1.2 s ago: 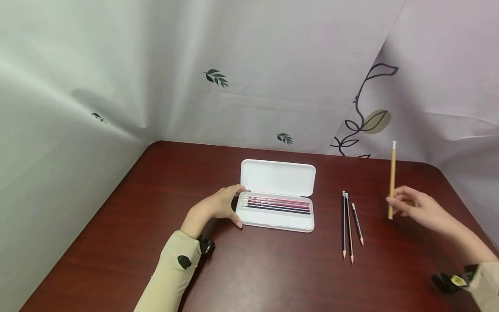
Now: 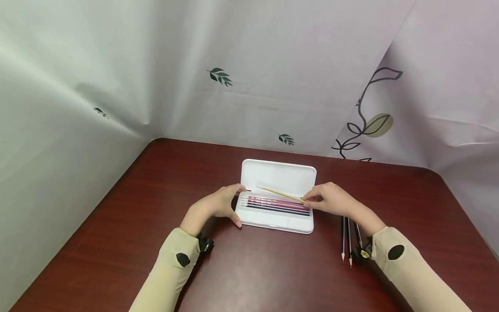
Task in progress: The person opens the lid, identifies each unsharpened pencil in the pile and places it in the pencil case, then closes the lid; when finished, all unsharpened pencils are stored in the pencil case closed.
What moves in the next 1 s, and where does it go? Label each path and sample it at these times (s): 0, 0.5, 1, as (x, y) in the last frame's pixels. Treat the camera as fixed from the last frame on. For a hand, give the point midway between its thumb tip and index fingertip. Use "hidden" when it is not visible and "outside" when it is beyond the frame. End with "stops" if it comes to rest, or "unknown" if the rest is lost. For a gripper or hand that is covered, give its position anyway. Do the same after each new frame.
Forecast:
right hand: (302, 205) (293, 207) (291, 202)

